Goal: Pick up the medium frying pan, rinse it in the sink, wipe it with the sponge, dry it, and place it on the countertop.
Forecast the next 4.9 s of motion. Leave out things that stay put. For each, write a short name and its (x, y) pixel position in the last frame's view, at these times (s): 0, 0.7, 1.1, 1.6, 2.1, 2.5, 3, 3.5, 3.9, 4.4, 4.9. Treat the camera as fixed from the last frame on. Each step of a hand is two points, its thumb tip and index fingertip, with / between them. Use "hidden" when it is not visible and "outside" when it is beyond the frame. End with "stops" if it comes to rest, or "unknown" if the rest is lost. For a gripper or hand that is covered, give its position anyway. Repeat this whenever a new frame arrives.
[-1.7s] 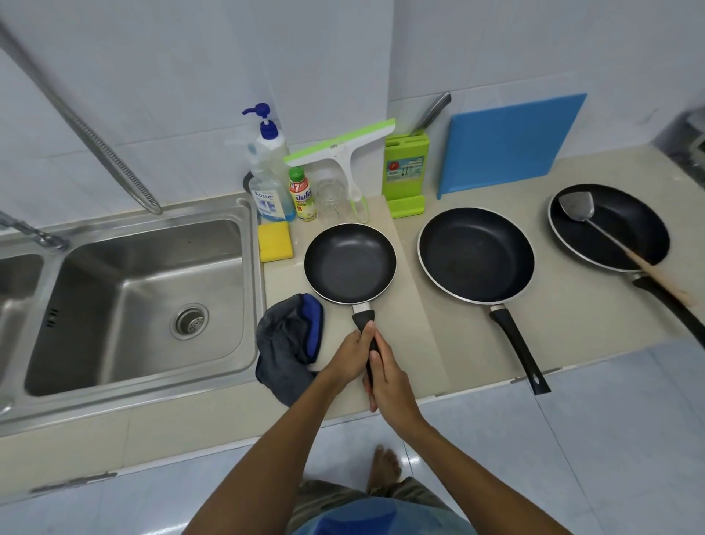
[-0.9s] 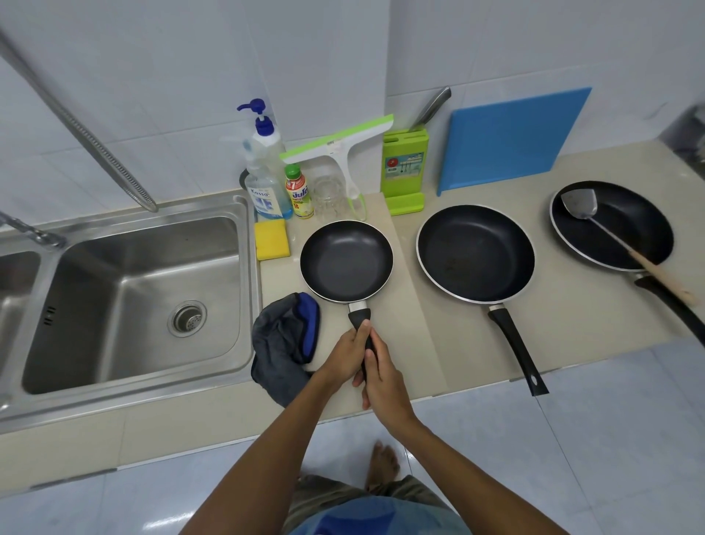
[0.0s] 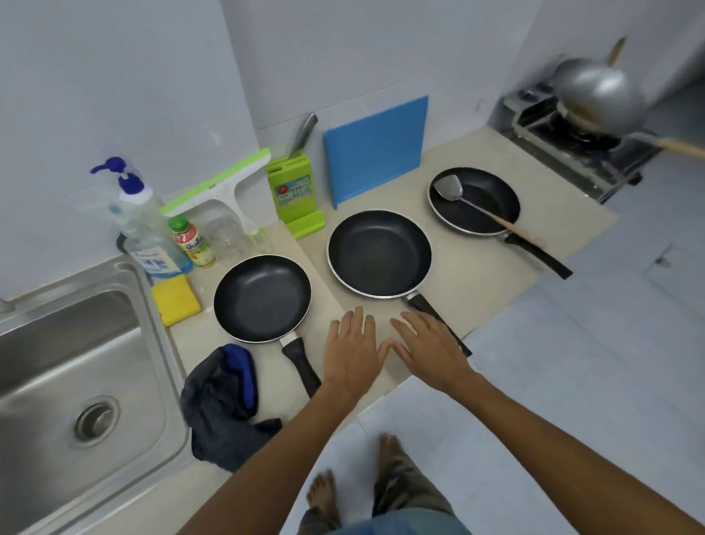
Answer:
medium frying pan with purple outside: (379, 255) (395, 241) (401, 239) (416, 230) (326, 292) (40, 458) outside outside outside outside outside
left hand: (387, 339)/(363, 322) (424, 294)/(420, 311) (427, 293)/(430, 299) (444, 284)/(443, 292) (379, 366)/(381, 370) (163, 496)/(183, 488) (29, 476)/(49, 475) outside outside outside outside
right hand: (393, 346)/(398, 324) (433, 308)/(432, 297) (438, 304)/(430, 292) (457, 302)/(449, 285) (396, 404)/(385, 370) outside/(174, 489) (21, 510)/(12, 480) outside/(12, 472) outside outside outside

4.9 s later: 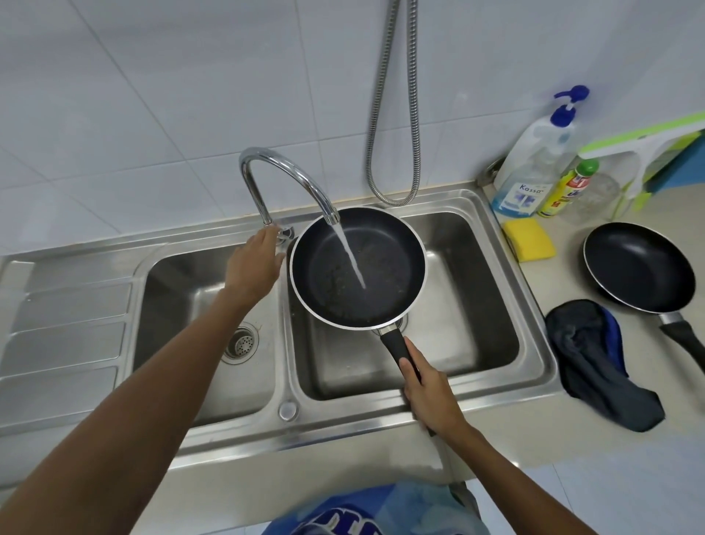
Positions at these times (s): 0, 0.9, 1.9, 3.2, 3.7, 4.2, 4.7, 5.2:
medium frying pan with purple outside: (358, 268) (359, 269) (377, 281) (423, 293) (405, 294) (405, 288) (392, 287) (388, 286)
yellow sponge: (529, 239) (529, 239) (529, 239) (424, 265) (395, 336) (343, 285) (338, 271) (391, 333)
left hand: (282, 254)/(276, 228) (278, 213)/(274, 210) (433, 341)/(438, 366) (453, 386)/(451, 405) (420, 389)/(416, 406) (406, 386)/(403, 401) (399, 385)/(396, 402) (396, 376)/(392, 394)
right hand: (402, 361)/(404, 336) (402, 362)/(404, 336) (442, 381)/(431, 362) (442, 284)/(436, 252) (411, 338)/(402, 326) (361, 295)/(345, 274) (355, 266)/(340, 262) (397, 332)/(394, 327)

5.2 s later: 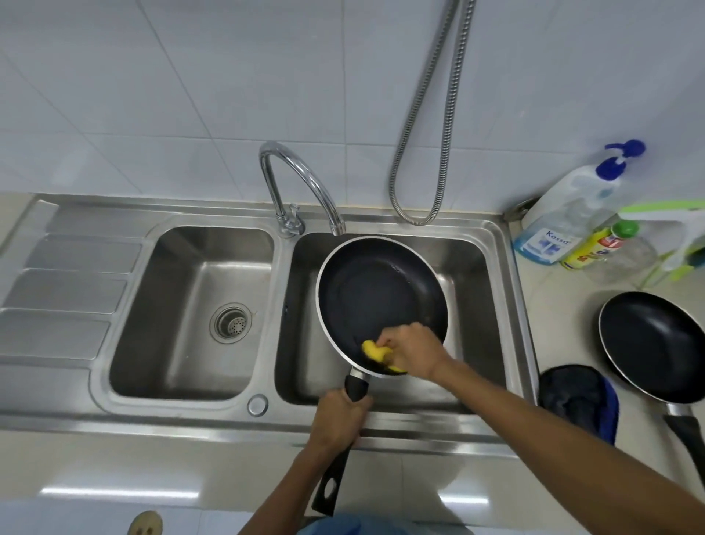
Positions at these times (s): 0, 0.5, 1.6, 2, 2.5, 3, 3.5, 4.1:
medium frying pan with purple outside: (382, 306) (401, 305) (396, 306) (400, 322) (379, 306) (395, 318) (400, 316) (383, 310)
yellow sponge: (377, 352) (355, 255) (376, 348) (363, 278) (441, 292) (431, 287) (325, 313) (403, 297)
left hand: (369, 399)/(360, 416) (382, 405)/(376, 421) (371, 399)/(365, 415) (375, 412)/(362, 434) (358, 388)/(343, 398) (377, 392)/(366, 407) (387, 394)/(378, 413) (377, 383)/(373, 398)
right hand: (382, 354)/(380, 347) (368, 269)/(361, 253) (378, 352)/(376, 353) (360, 281)/(365, 276) (434, 290)/(438, 305) (430, 284)/(432, 301) (332, 323)/(328, 298) (403, 305)/(401, 286)

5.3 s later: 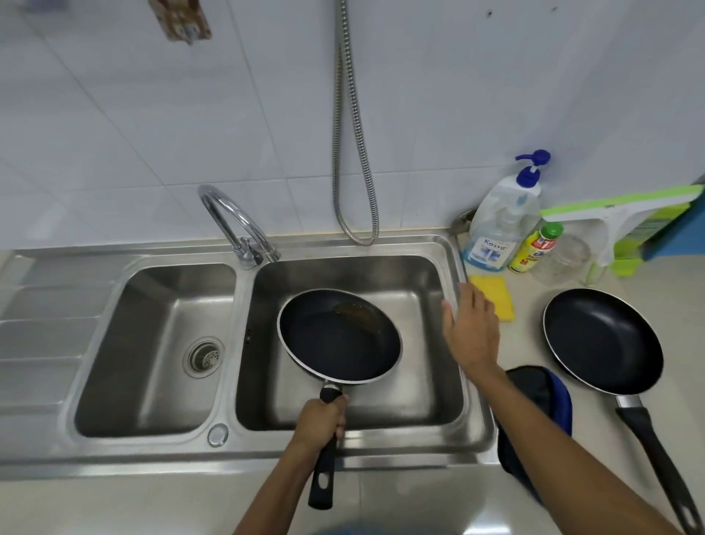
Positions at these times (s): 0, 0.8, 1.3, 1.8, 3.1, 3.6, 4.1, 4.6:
medium frying pan with purple outside: (339, 336) (344, 332) (326, 321) (324, 302) (319, 302) (313, 315) (337, 319) (334, 333)
left hand: (345, 401)/(342, 420) (347, 393)/(371, 425) (342, 381)/(369, 414) (345, 367)/(365, 400) (236, 329)/(232, 314) (370, 380)/(386, 403) (388, 388)/(400, 415) (389, 399)/(403, 426)
right hand: (448, 305)/(462, 293) (362, 418)/(349, 422) (356, 402)/(350, 386) (357, 395)/(357, 371) (353, 394)/(361, 374) (359, 406)/(353, 382) (378, 419)/(370, 394) (384, 430)/(374, 404)

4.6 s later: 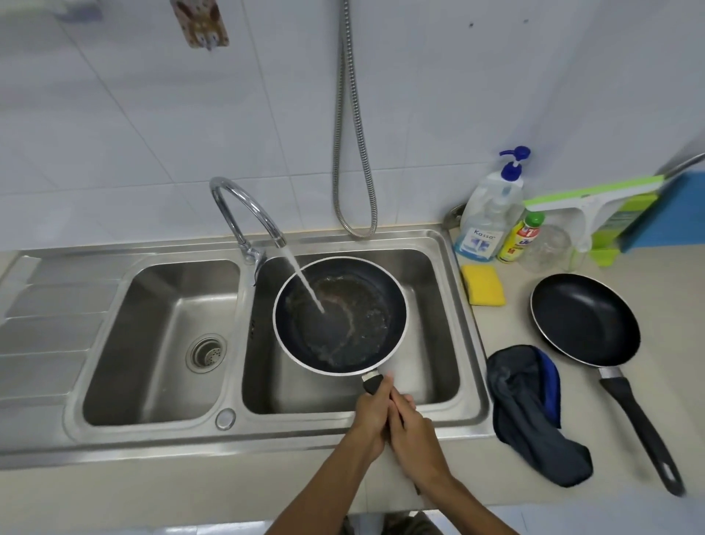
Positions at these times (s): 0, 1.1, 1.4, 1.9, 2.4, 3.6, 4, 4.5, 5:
medium frying pan with purple outside: (340, 315) (359, 315) (369, 308) (362, 305) (346, 313) (324, 297) (327, 294) (328, 302) (329, 301)
chrome faucet handle: (257, 261) (257, 261) (257, 261) (257, 261) (257, 261) (257, 261) (252, 251) (254, 244) (254, 246)
left hand: (394, 375)/(407, 401) (414, 359)/(420, 391) (441, 355)/(436, 386) (447, 361)/(441, 378) (407, 378)/(410, 392) (229, 279)/(218, 258) (255, 285)/(241, 241) (259, 248)/(246, 237) (282, 273)/(252, 269)
right hand: (390, 402)/(379, 380) (410, 389)/(406, 365) (437, 407)/(427, 363) (447, 412)/(432, 371) (389, 399)/(397, 383) (364, 395)/(376, 381) (367, 392)/(379, 378) (373, 390)/(386, 379) (371, 395)/(380, 381)

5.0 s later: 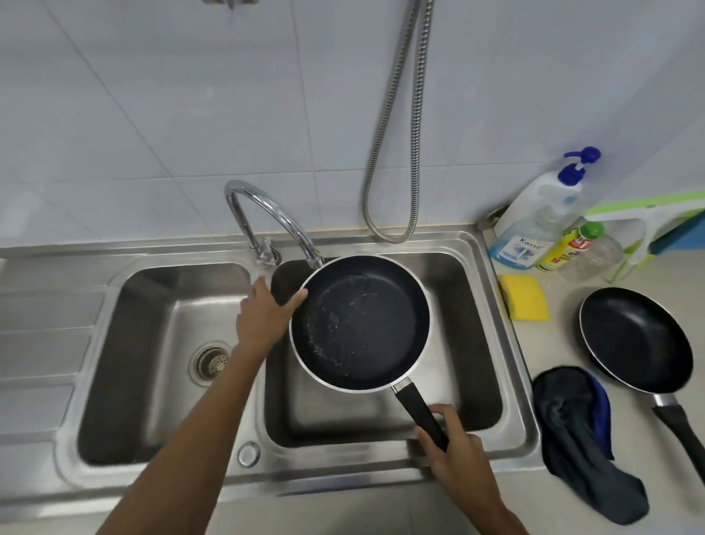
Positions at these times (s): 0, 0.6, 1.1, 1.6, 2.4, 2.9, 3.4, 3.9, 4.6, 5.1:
medium frying pan with purple outside: (360, 323) (341, 349) (341, 349) (359, 358) (401, 339) (433, 356) (431, 345) (410, 328) (416, 318) (414, 334)
dark grey and blue cloth: (580, 438) (580, 438) (580, 438) (580, 438) (580, 438) (578, 429) (538, 378) (403, 344) (415, 395) (438, 269)
left hand: (304, 290)/(264, 282) (388, 410)/(401, 435) (410, 409)/(409, 418) (430, 416)/(431, 427) (457, 406)/(456, 432) (464, 441)/(443, 470) (448, 453)/(430, 468) (417, 443)/(398, 465) (402, 446)/(388, 465) (392, 454)/(371, 470)
right hand: (415, 435)/(426, 420) (392, 447)/(383, 428) (401, 450)/(405, 470) (422, 451)/(426, 473) (484, 443)/(479, 444) (549, 440)/(565, 401) (552, 361)/(554, 336) (392, 379)/(381, 354) (408, 387)/(407, 386) (440, 297)/(431, 268)

